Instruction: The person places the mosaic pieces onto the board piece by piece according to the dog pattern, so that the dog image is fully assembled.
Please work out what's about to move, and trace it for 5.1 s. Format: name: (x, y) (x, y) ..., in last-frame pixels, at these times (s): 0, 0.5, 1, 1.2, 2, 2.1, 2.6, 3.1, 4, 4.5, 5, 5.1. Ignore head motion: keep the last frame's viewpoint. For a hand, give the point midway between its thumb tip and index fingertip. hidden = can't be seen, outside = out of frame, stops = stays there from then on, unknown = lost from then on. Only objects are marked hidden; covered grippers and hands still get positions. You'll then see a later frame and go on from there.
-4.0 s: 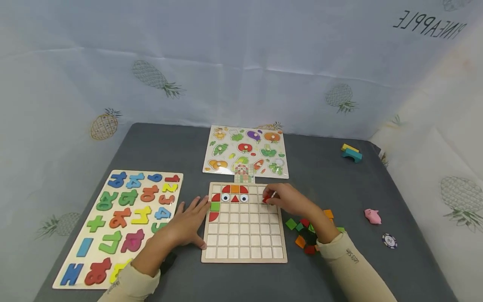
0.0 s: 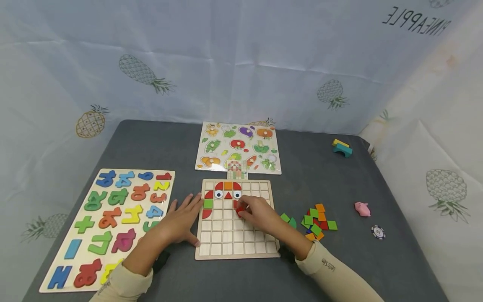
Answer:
red quarter-circle tile: hidden hidden hidden hidden (302, 243) (302, 243) (281, 219) (219, 202) stops
right hand: (237, 214) (238, 217) (237, 222) (243, 222) (303, 245) (302, 247) (280, 225) (218, 203) (223, 209) (312, 215) (326, 228) (326, 228)

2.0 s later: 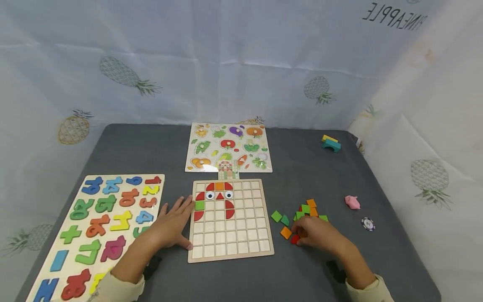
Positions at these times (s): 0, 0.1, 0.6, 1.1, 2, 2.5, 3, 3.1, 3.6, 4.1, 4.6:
red quarter-circle tile: (295, 239) (295, 239) (273, 216) (210, 203) stops
red quarter-circle tile: (316, 221) (316, 221) (316, 221) (316, 221) (316, 221) (316, 221) (316, 220) (316, 220) (315, 220) (255, 205) (212, 213)
right hand: (295, 241) (295, 243) (273, 223) (209, 204) (215, 210) (303, 211) (318, 223) (317, 223) (317, 228) (253, 210) (211, 215)

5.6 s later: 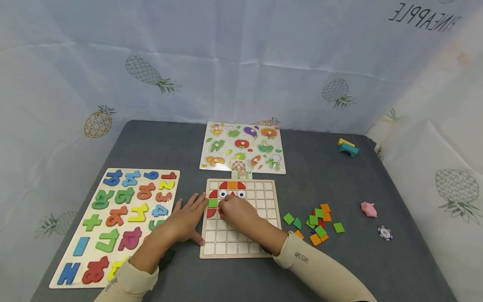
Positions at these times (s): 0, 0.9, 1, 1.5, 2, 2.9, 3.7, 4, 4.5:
orange square tile: (325, 208) (324, 207) (324, 206) (324, 207) (317, 199) (233, 214) stops
right hand: (220, 215) (318, 206) (325, 207) (323, 209) (313, 203) (230, 214) (253, 218) (284, 219) (282, 216)

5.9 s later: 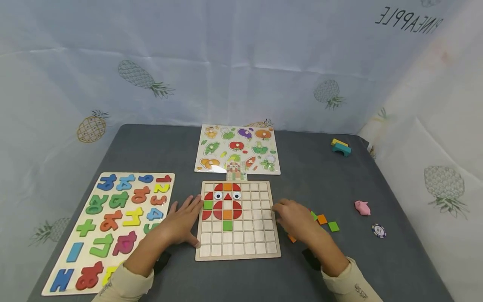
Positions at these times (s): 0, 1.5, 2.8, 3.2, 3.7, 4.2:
green square tile: (313, 216) (313, 216) (310, 215) (247, 237) (227, 250) (227, 250)
right hand: (274, 219) (226, 244) (313, 220) (249, 242) (226, 257) (228, 255)

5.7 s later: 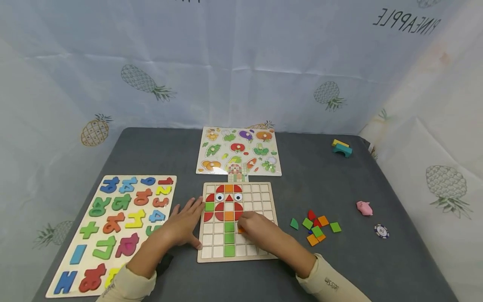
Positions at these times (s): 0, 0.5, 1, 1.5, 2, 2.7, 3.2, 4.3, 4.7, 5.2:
orange square tile: (323, 221) (323, 221) (321, 220) (320, 220) (268, 228) (239, 239) stops
orange square tile: (312, 240) (312, 240) (312, 240) (312, 240) (312, 240) (312, 240) hidden (260, 227) (249, 228) (249, 226)
right hand: (240, 234) (239, 232) (315, 219) (321, 224) (270, 232) (242, 242) (304, 244) (258, 233) (246, 232) (276, 231)

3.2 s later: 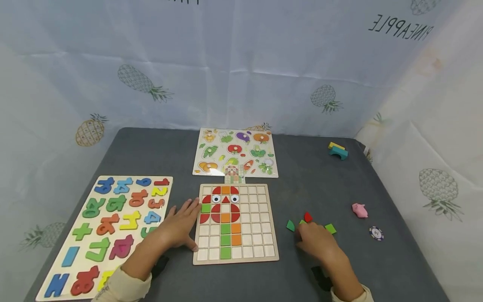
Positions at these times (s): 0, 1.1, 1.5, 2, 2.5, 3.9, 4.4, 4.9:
orange square tile: hidden (257, 228) (246, 229) stops
orange square tile: (318, 239) (318, 239) (318, 239) (318, 239) hidden (251, 239) (246, 239) (247, 239)
right hand: (300, 246) (255, 234) (242, 234) (273, 232) (316, 244) (250, 244) (245, 245) (287, 230)

